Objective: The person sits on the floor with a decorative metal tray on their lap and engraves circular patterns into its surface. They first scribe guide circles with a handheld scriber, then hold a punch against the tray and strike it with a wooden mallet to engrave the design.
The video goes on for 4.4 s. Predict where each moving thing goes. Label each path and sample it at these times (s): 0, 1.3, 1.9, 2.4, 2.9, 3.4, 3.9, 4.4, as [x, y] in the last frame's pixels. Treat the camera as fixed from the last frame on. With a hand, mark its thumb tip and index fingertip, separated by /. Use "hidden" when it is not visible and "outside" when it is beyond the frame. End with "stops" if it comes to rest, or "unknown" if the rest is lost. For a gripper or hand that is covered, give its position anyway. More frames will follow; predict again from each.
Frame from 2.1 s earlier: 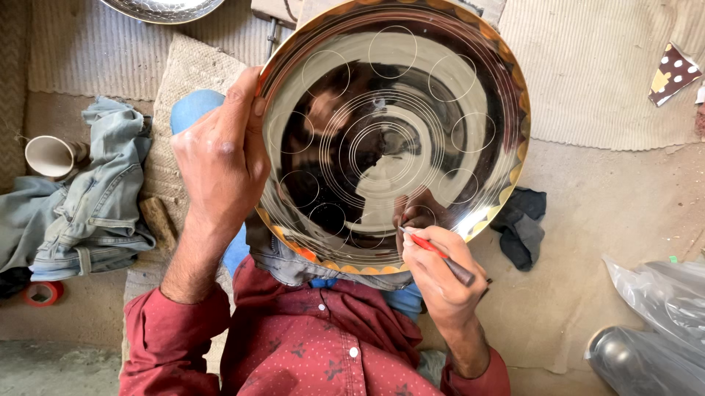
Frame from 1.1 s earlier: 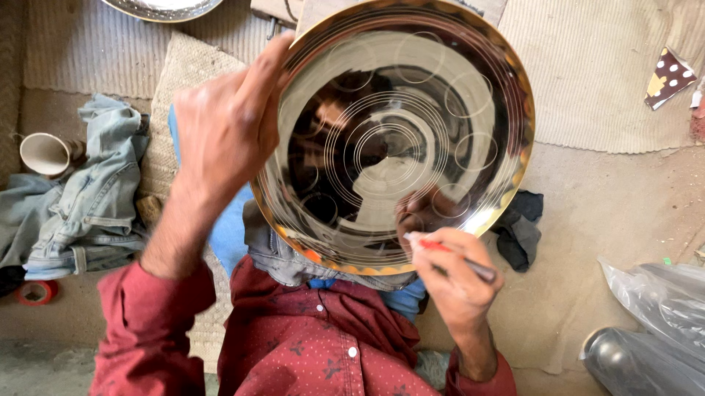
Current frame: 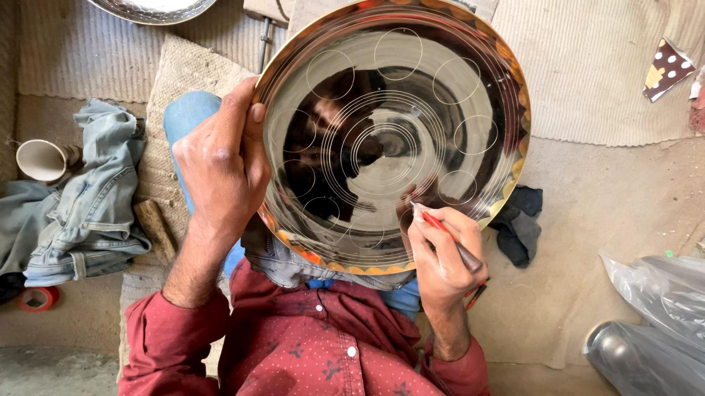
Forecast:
red scriber with dark handle: [446, 235] [437, 253] [437, 260] [431, 274] [458, 241] [442, 237] [441, 237] [433, 247]
left hand: [257, 102]/[256, 83] [255, 103]/[255, 82] [254, 103]/[253, 82] [259, 102]/[254, 77] [310, 37]/[317, 4] [267, 71]/[269, 47] [257, 95]/[257, 65] [259, 94]/[258, 62]
right hand: [419, 214]/[421, 213] [406, 241]/[412, 242] [403, 251]/[410, 249] [396, 274]/[402, 265] [425, 220]/[431, 225] [418, 215]/[419, 218] [415, 213]/[417, 218] [402, 224]/[408, 232]

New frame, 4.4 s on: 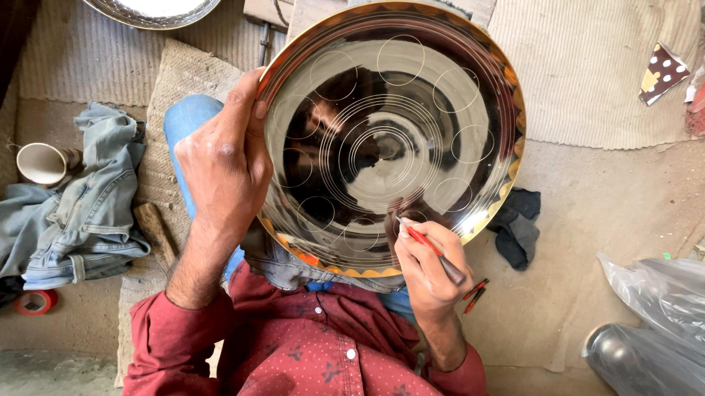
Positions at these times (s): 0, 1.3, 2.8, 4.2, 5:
red scriber with dark handle: [432, 250] [430, 265] [444, 237] [438, 258] [435, 264]
left hand: [259, 99]/[258, 68] [259, 103]/[259, 70] [263, 98]/[260, 72] [258, 113]/[256, 81] [258, 113]/[256, 81]
right hand: [401, 227]/[406, 235] [398, 254]/[404, 253] [419, 217]/[420, 219] [405, 244]/[411, 245] [403, 257]/[410, 254]

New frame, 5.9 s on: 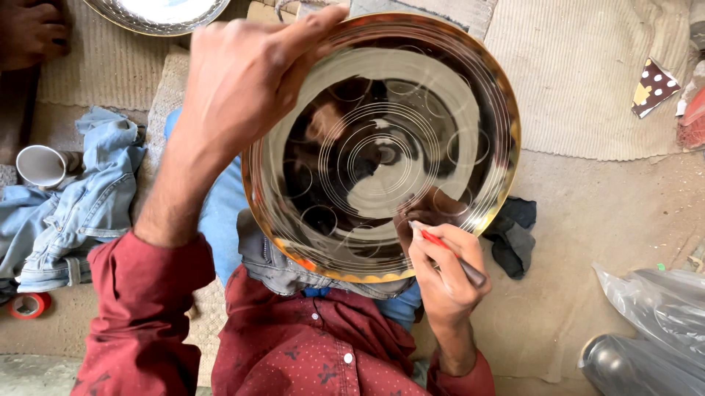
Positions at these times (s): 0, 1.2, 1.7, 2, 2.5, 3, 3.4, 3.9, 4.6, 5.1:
red scriber with dark handle: [448, 252] [432, 251] [428, 262] [428, 270] [428, 268] [424, 281] [425, 279] [441, 249] [439, 249] [433, 254]
left hand: [324, 51]/[337, 12] [258, 119]/[255, 92] [260, 119]/[257, 92] [260, 118]/[259, 91] [259, 118]/[258, 91] [260, 119]/[259, 92] [264, 115]/[259, 91] [338, 47]/[345, 11] [260, 125]/[257, 101] [260, 124]/[257, 100]
right hand: [418, 233]/[423, 237] [405, 231]/[409, 236] [399, 243]/[405, 250] [397, 255]/[403, 256] [397, 254]/[405, 256] [391, 273]/[399, 273] [389, 281]/[396, 276] [417, 230]/[418, 229] [412, 225]/[415, 231] [405, 230]/[409, 240]

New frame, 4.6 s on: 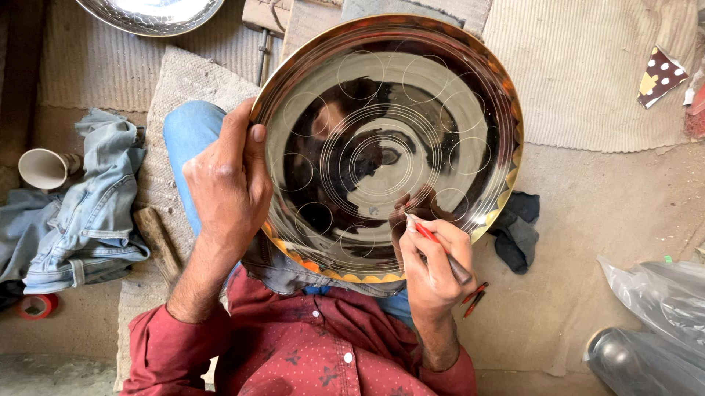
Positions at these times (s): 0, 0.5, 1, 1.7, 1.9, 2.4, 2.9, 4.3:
red scriber with dark handle: [438, 246] [433, 251] [427, 264] [425, 269] [426, 275] [424, 282] [441, 258] [436, 247]
left hand: [256, 125]/[252, 101] [256, 124]/[252, 99] [256, 124]/[254, 100] [256, 124]/[253, 99] [257, 124]/[255, 97] [261, 125]/[259, 98] [322, 47]/[326, 22] [250, 141]/[244, 111]
right hand: [411, 222]/[415, 229] [405, 228]/[409, 238] [399, 246]/[405, 253] [395, 258]/[401, 254] [394, 265]/[400, 261] [388, 281]/[395, 276] [412, 238]/[415, 242] [409, 223]/[412, 228]

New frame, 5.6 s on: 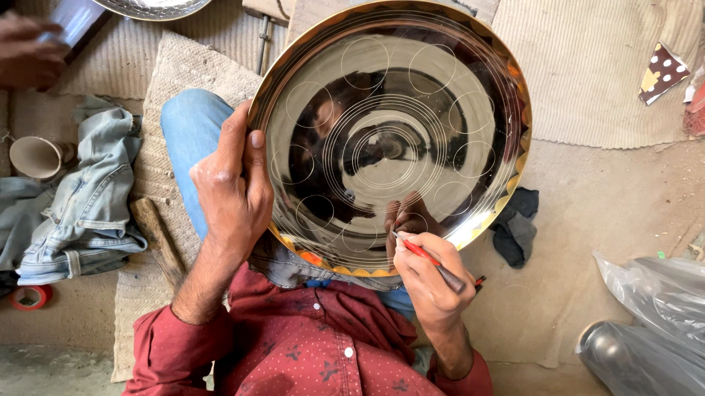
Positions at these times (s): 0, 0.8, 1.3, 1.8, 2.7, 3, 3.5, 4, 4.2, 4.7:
red scriber with dark handle: [430, 260] [424, 276] [454, 256] [438, 242] [431, 249] [427, 257] [426, 263] [424, 266] [423, 273] [428, 269]
left hand: [254, 129]/[248, 104] [255, 129]/[252, 98] [278, 76]/[278, 34] [272, 78]/[269, 64] [252, 122]/[248, 95] stops
right hand: [398, 244]/[404, 247] [390, 269]/[396, 266] [418, 234]/[425, 238] [412, 218]/[415, 222] [402, 224]/[407, 233] [398, 236]/[404, 241] [395, 243]/[402, 249] [394, 247]/[400, 251] [391, 259]/[398, 261] [393, 262]/[400, 263]

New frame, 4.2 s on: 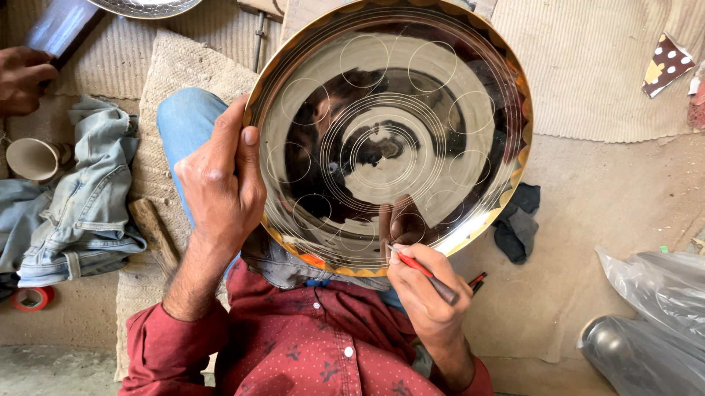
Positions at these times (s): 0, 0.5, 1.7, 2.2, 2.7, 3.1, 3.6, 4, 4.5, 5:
round engraved brass tray: [390, 135] [390, 135] [390, 135] [382, 147] stops
red scriber with dark handle: [423, 273] [428, 269] [434, 255] [484, 293] [523, 285] [519, 188] [514, 90] [524, 80] [610, 67] hidden
thin beige rope: hidden hidden hidden hidden hidden outside outside [387, 21] [508, 85] [419, 84]
left hand: [249, 125]/[244, 95] [250, 126]/[243, 94] [253, 124]/[225, 92] unknown
right hand: [391, 259]/[398, 261] [393, 262]/[400, 262] [400, 245]/[407, 245] [437, 268]/[450, 271] [491, 257]/[497, 250] [471, 154]/[468, 145] [461, 145]/[461, 133] [501, 52]/[532, 27] [570, 14]/[575, 1] [503, 133]/[492, 136]

